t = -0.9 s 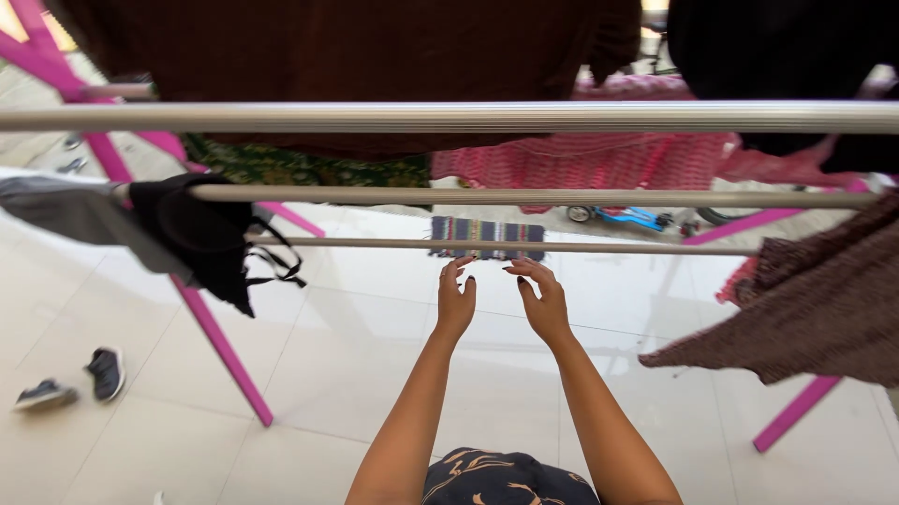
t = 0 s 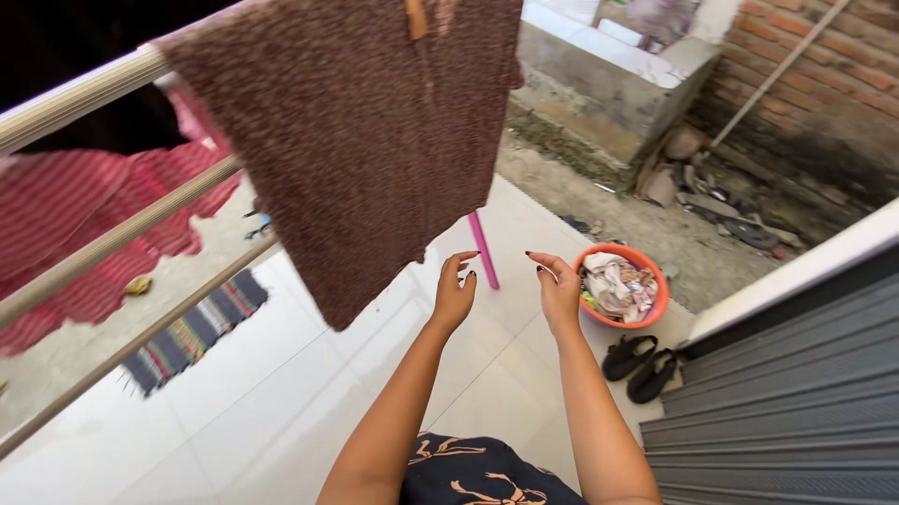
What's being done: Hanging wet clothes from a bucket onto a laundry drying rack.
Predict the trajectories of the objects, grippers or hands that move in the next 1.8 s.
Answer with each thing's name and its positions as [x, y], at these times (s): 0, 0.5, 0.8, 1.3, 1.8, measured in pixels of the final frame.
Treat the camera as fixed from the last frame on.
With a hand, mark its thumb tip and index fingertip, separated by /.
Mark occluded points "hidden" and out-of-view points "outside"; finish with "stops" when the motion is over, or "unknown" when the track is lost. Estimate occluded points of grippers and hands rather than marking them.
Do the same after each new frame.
left hand: [472, 274]/[476, 254] [552, 223]/[562, 207] [582, 222]/[591, 210] [606, 211]/[617, 198] [601, 206]/[605, 198]
right hand: [541, 271]/[530, 256] [629, 260]/[627, 242] [661, 276]/[664, 259] [697, 265]/[703, 251] [652, 246]/[652, 238]

